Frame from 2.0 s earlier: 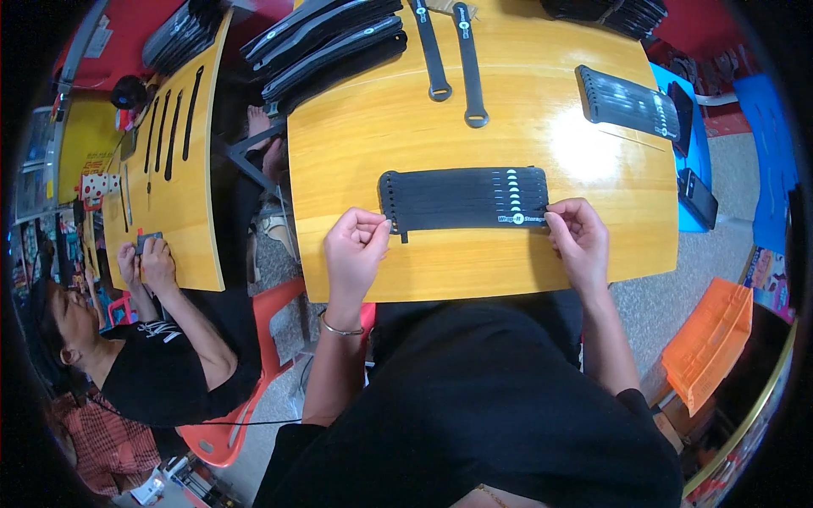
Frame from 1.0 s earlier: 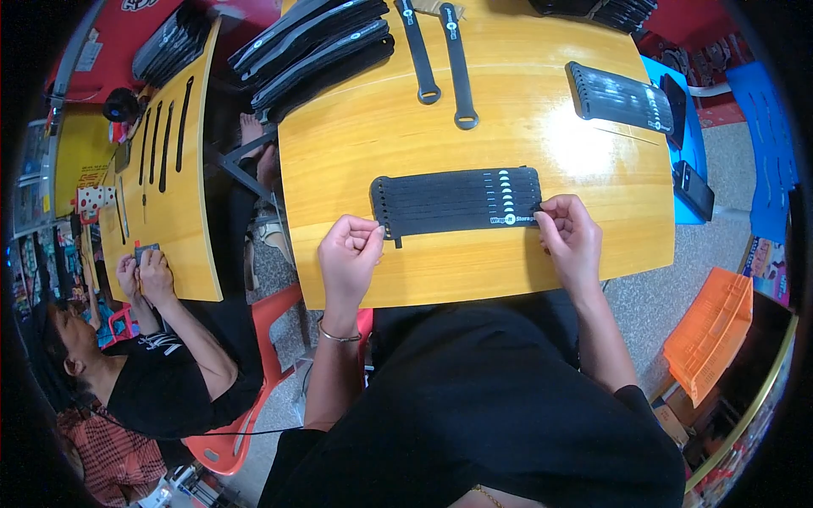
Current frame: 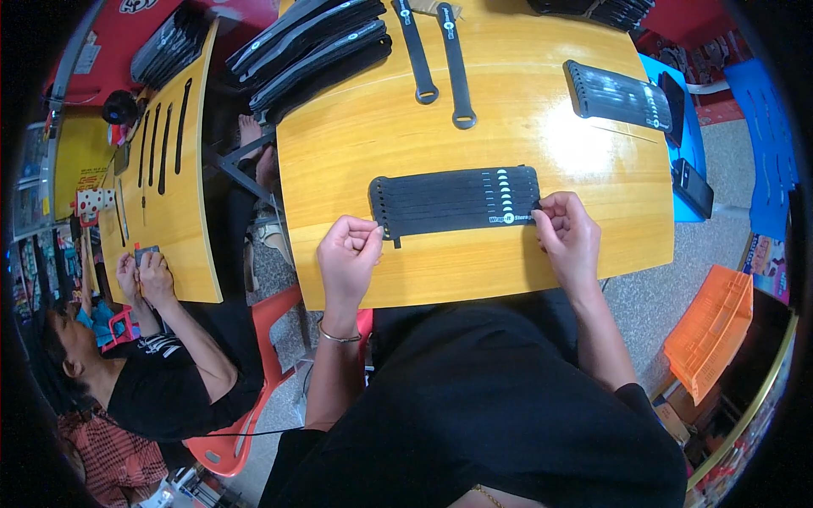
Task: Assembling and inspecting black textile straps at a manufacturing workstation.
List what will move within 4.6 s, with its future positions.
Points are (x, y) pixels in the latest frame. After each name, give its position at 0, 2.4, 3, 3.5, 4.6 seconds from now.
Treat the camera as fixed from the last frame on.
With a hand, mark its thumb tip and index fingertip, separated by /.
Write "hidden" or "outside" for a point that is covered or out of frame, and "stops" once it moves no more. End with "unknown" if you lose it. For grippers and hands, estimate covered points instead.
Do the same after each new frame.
black strap with white logo: (455, 65) (455, 65) (455, 57) (501, 73) (462, 233)
left hand: (383, 227)/(377, 226) (541, 199)/(542, 200) (471, 112)/(455, 78) (478, 137)/(461, 98) (386, 237)/(382, 232)

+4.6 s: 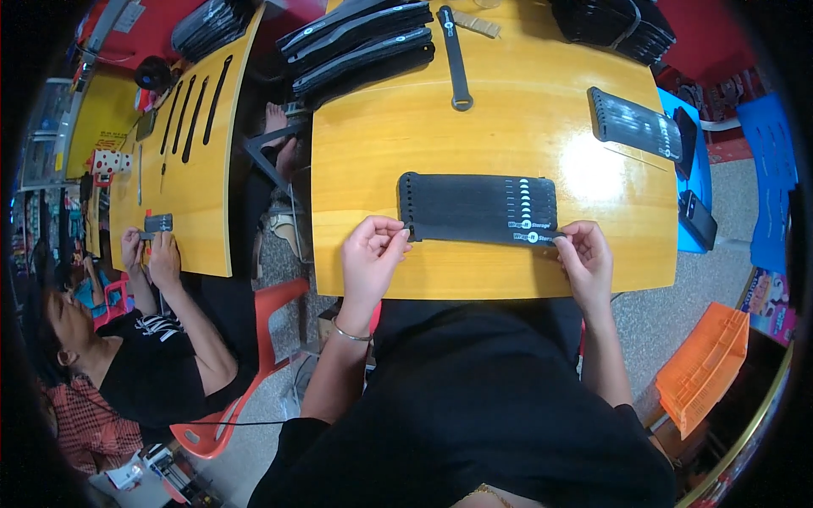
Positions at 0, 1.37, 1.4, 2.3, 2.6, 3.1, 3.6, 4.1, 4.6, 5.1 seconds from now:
black strap with white logo: (481, 234) (481, 233) (481, 233) (484, 271) (411, 267) (241, 270) (447, 302) (454, 302) (466, 314) (469, 269)
left hand: (407, 230)/(404, 225) (406, 230)/(401, 214) (408, 231)/(402, 214) (463, 249)/(476, 224) (435, 233)/(439, 221) (242, 258)/(258, 248) (434, 282)/(451, 245) (422, 288)/(438, 266) (481, 319)/(491, 278) (412, 275)/(422, 266)
right hand: (561, 236)/(568, 229) (559, 238)/(562, 228) (559, 238)/(561, 228) (484, 274)/(485, 253) (456, 274)/(452, 212) (451, 277)/(448, 211) (467, 339)/(469, 249) (506, 308)/(505, 296) (511, 299)/(510, 282) (536, 265)/(541, 243)

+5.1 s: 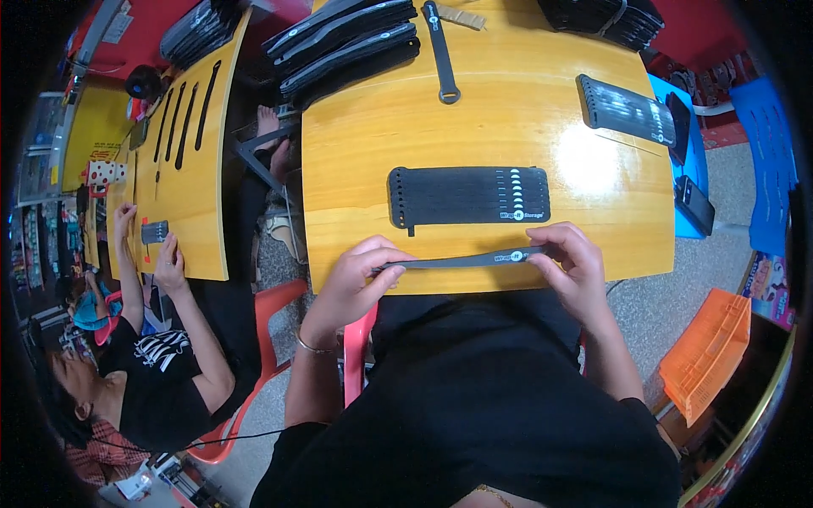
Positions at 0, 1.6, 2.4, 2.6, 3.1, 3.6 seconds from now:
black strap with white logo: (460, 262) (473, 222) stops
left hand: (406, 270)/(415, 261) (400, 223)/(395, 217) stops
right hand: (531, 255)/(535, 233) (556, 220)/(556, 211) stops

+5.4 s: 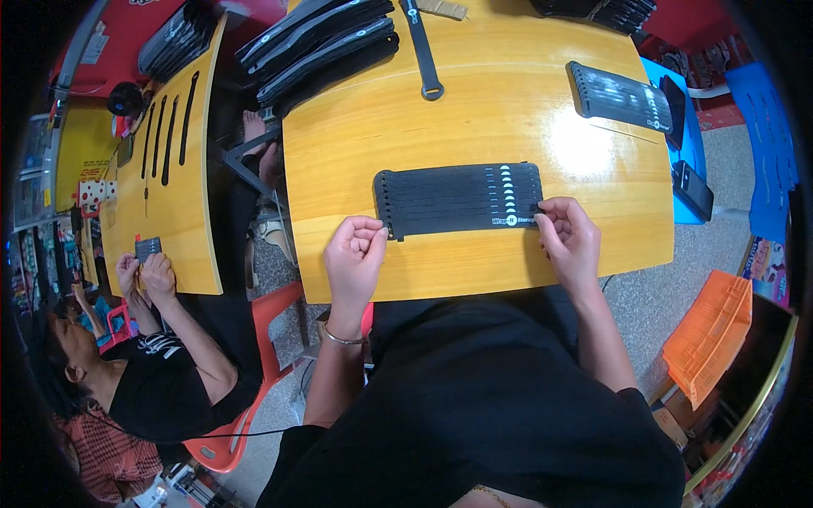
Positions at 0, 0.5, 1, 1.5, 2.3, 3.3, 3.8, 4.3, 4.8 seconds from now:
black strap with white logo: (420, 44) (420, 44) (420, 44) (420, 44) (420, 44) (420, 44) (419, 37) (490, 91) (514, 250)
right hand: (542, 214)/(547, 205) (543, 212)/(547, 203) (542, 213)/(547, 204) (542, 213)/(549, 202) (541, 212)/(551, 200) (571, 229)/(570, 216) (541, 193)/(538, 185) (509, 143)/(504, 117) (574, 236)/(574, 226)

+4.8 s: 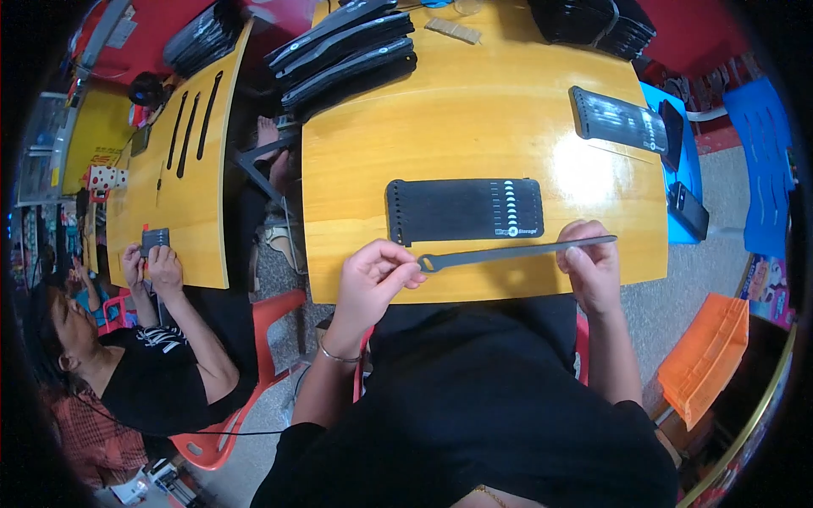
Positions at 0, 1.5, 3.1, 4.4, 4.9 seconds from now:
black strap with white logo: (514, 251) (460, 261) (468, 238) stops
left hand: (417, 262)/(413, 253) (400, 261)/(400, 252) unknown
right hand: (570, 245)/(570, 236) (536, 253)/(526, 243) (544, 234)/(543, 227) unknown

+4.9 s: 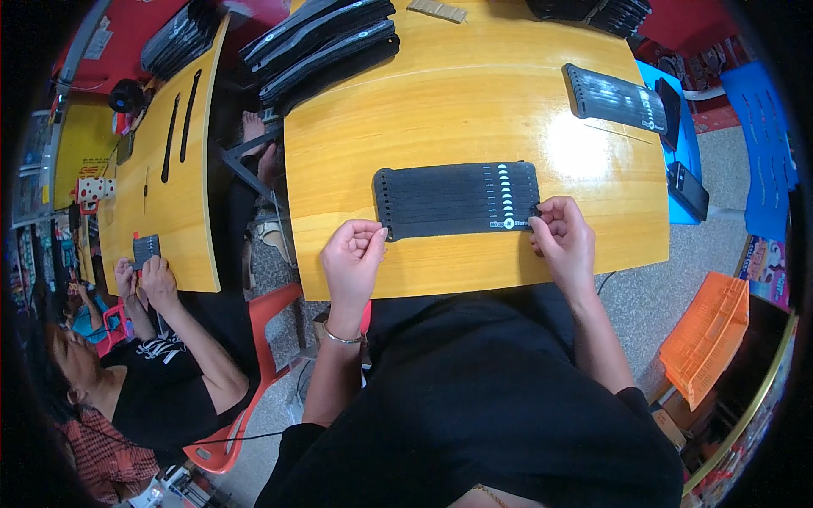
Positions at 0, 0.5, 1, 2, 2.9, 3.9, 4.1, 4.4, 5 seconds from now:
sheet of overlapping black straps: (456, 197) (456, 197) (456, 197) (456, 197) (456, 197) (456, 191) (362, 202) (427, 232) (581, 169)
black strap with white logo: (459, 227) (458, 227) (459, 227) (461, 229) (461, 229) (461, 224) (482, 220) (515, 215) (584, 205)
left hand: (386, 228)/(382, 226) (386, 228)/(382, 226) (387, 228)/(383, 226) (451, 269)/(428, 212) (468, 213)/(443, 161) (452, 200)/(407, 153) (375, 193)/(342, 157) (348, 196)/(354, 168) (501, 126)/(516, 142)
right hand: (537, 216)/(545, 206) (536, 216)/(545, 206) (537, 215)/(546, 202) (474, 282)/(494, 221) (535, 171)/(549, 140) (490, 158)/(515, 154) (373, 266)/(392, 261) (486, 269)/(523, 251) (655, 180)/(647, 171)

